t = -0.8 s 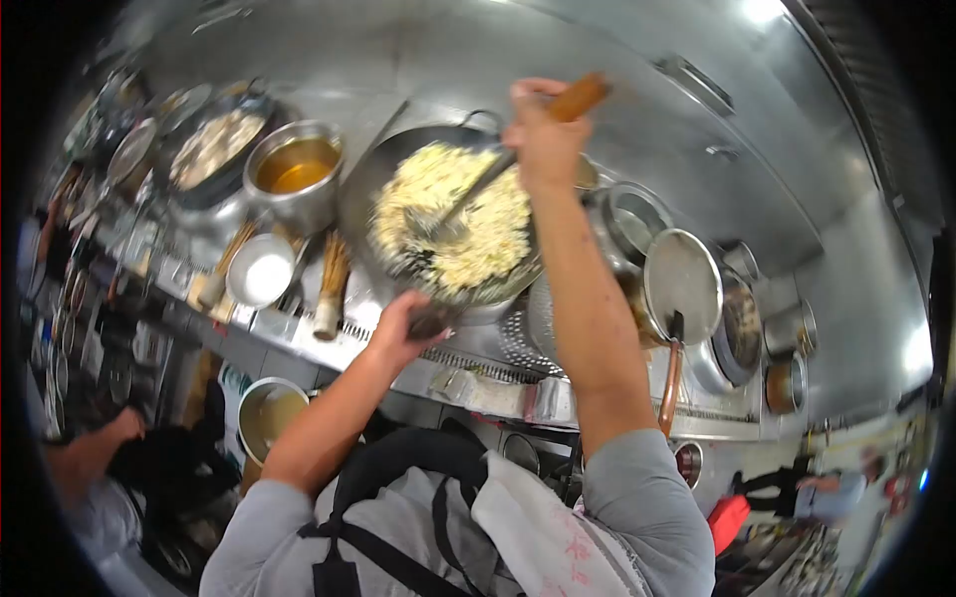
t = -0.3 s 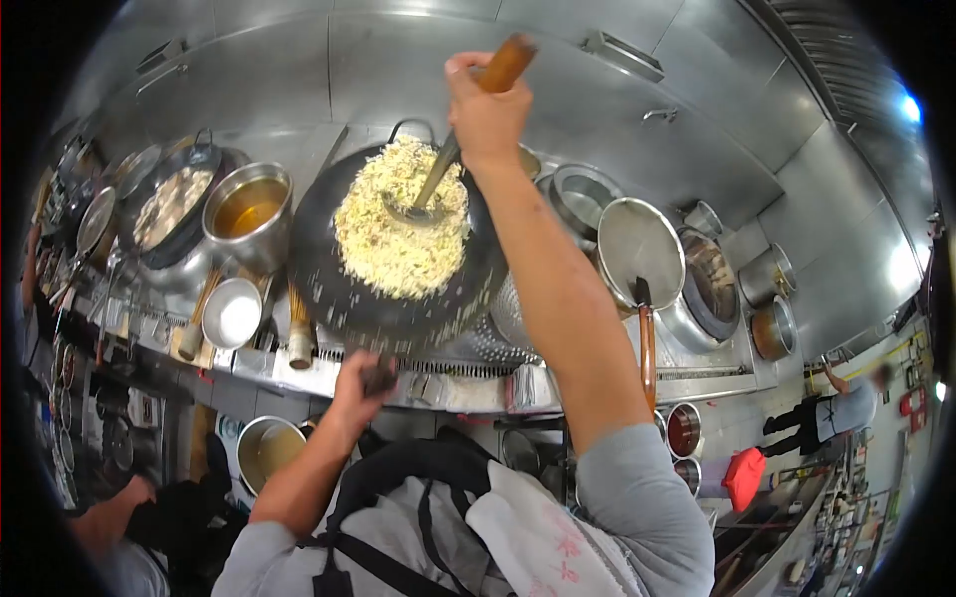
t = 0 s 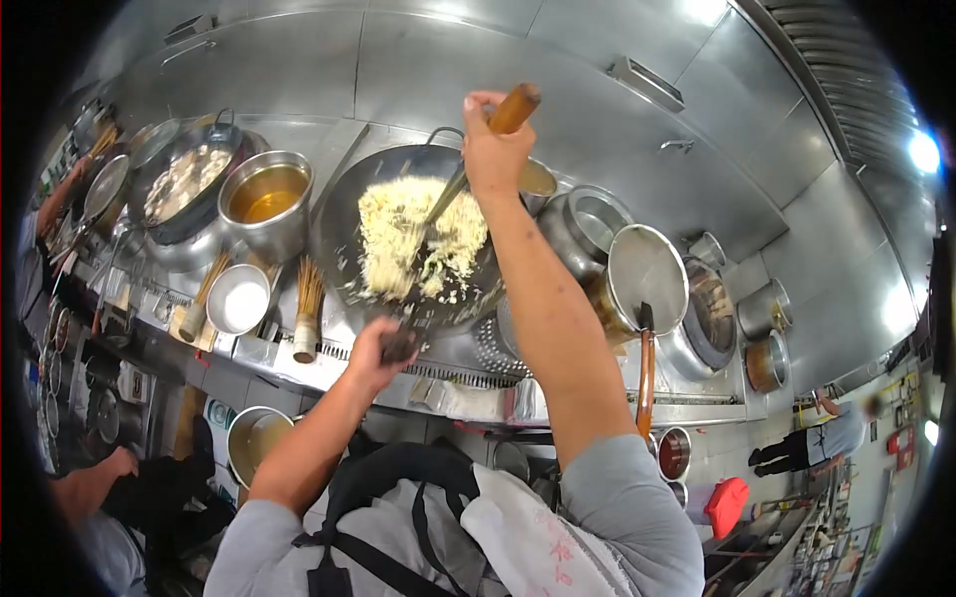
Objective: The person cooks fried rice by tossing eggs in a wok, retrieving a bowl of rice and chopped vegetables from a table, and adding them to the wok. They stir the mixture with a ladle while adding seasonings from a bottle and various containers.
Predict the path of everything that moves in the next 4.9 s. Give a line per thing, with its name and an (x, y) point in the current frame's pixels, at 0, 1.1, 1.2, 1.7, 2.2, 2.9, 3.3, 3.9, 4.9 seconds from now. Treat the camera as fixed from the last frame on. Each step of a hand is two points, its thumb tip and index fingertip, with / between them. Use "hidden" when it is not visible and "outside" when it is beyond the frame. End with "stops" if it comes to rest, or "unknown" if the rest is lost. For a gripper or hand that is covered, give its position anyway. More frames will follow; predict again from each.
black wok with fried rice: (414, 239) (418, 232) (419, 224) (415, 217) (418, 224) (414, 220) (417, 222) (416, 221) (417, 238)
long metal ladle with wooden handle: (462, 179) (497, 108) (491, 100) (504, 146) (458, 186) (509, 142) (455, 185) (503, 150) (473, 171)
left hand: (390, 332)/(395, 332) (400, 312)/(404, 314) (404, 293)/(408, 296) (403, 289)/(409, 288) (403, 290)/(407, 293) (402, 289)/(407, 292) (402, 291)/(406, 294) (401, 289)/(407, 291) (388, 337)/(395, 337)
right hand: (463, 100)/(476, 96) outside outside (521, 82)/(526, 81) (469, 96)/(478, 95) (526, 93)/(532, 92) (464, 89)/(473, 84) (537, 95)/(541, 93) (482, 89)/(494, 86)

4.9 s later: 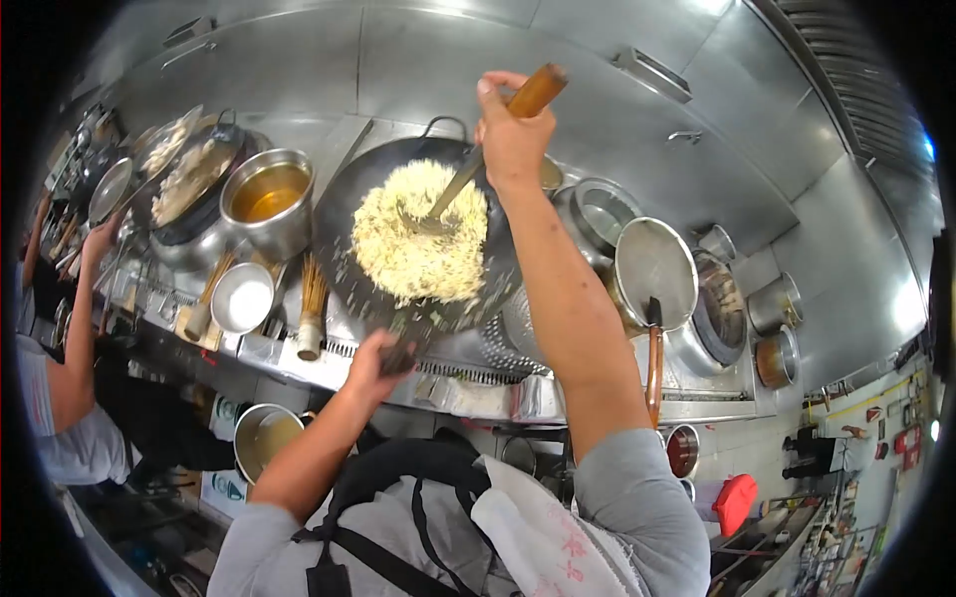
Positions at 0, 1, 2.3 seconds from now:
long metal ladle with wooden handle: (471, 166) (508, 95) (450, 146)
left hand: (390, 335)/(398, 335) (398, 317)/(402, 319) (408, 288)/(412, 290)
right hand: (477, 81)/(489, 78) outside (458, 73)/(465, 74)

